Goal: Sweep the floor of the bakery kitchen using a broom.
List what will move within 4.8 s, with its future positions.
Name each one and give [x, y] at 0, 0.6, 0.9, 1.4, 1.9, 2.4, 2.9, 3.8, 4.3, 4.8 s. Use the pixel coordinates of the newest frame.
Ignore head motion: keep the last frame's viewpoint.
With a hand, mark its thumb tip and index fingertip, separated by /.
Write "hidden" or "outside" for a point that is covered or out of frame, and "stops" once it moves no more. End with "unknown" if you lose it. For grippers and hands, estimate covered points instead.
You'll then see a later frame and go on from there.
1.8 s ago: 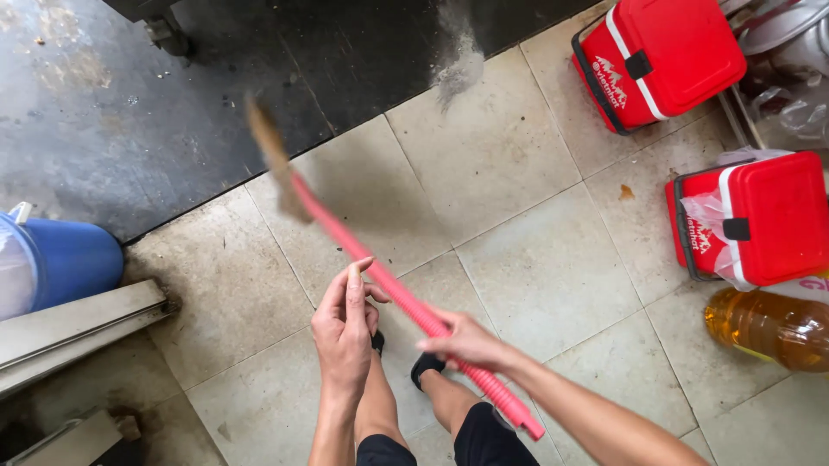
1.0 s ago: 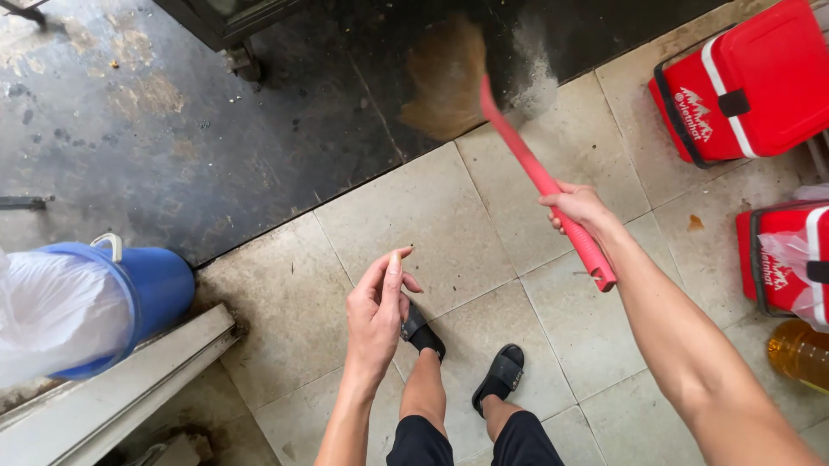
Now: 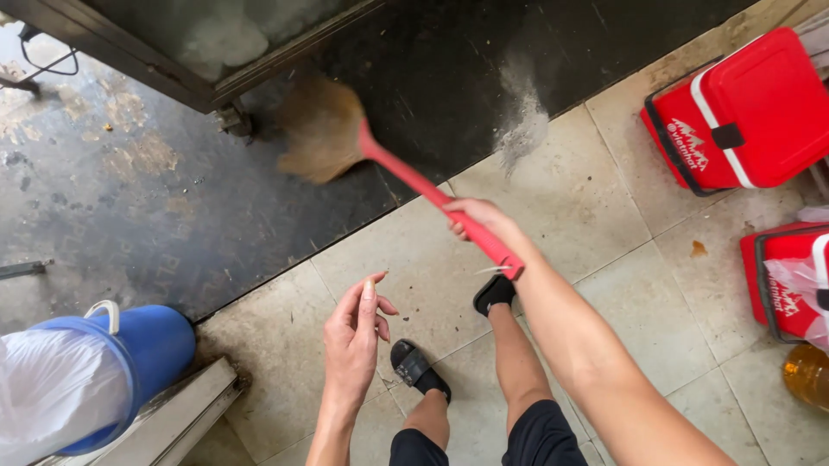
straw broom with red handle: [412, 179] [409, 149] [501, 57] [632, 50] [542, 138] [701, 44] [658, 156] [649, 50] [526, 272] [506, 105]
left hand: [371, 289]/[386, 274] [556, 96]/[557, 94] [583, 89]/[580, 93] [578, 84]/[577, 92] [605, 90]/[602, 101] [710, 83]/[699, 94] [730, 46]/[717, 58] outside outside outside
right hand: [443, 209]/[438, 207] [460, 205]/[456, 208] [519, 93]/[514, 99] [623, 126]/[634, 112] [593, 194]/[586, 183] [719, 150]/[721, 125] [717, 213]/[704, 196] [602, 160]/[631, 149] [422, 314]/[442, 325] [468, 76]/[466, 75]

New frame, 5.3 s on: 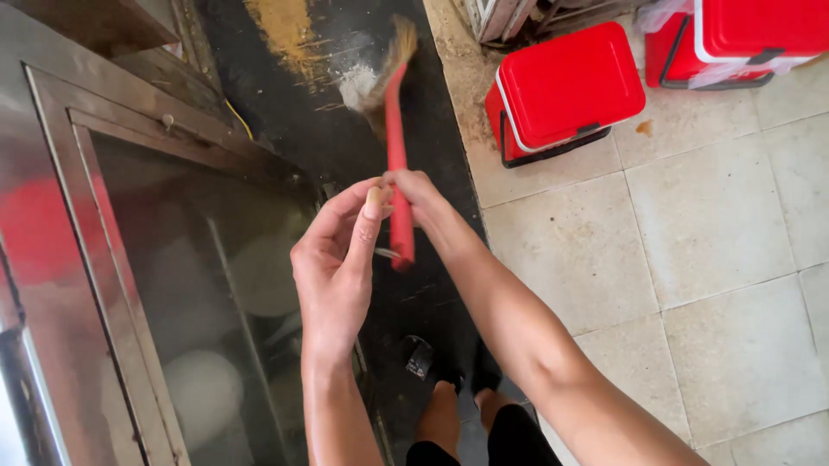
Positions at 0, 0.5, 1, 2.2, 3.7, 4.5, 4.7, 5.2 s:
straw broom with red handle: [395, 145] [422, 106] [448, 21] [372, 82] outside [372, 26] outside outside
left hand: [374, 206]/[377, 183] outside outside outside outside outside outside outside
right hand: [383, 186]/[386, 186] [399, 166]/[404, 157] [439, 94]/[447, 82] [338, 133]/[353, 126] outside [439, 8]/[417, 13] outside outside

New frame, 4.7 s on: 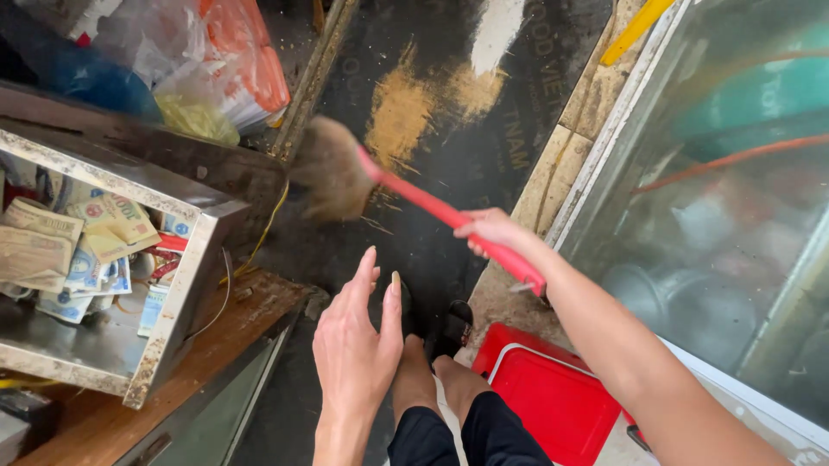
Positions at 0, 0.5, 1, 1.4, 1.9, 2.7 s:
straw broom with red handle: [414, 195] [486, 60] [527, 81] outside [584, 88] [553, 68]
left hand: [394, 288]/[369, 250] [401, 196]/[393, 173] [418, 111]/[417, 100] [445, 97]/[441, 88] [482, 73]/[477, 82] [493, 72]/[486, 80]
right hand: [458, 235]/[454, 217] [506, 155]/[518, 127] [577, 152]/[581, 131] [611, 36]/outside [647, 172]/[654, 139] [551, 135]/[563, 118]

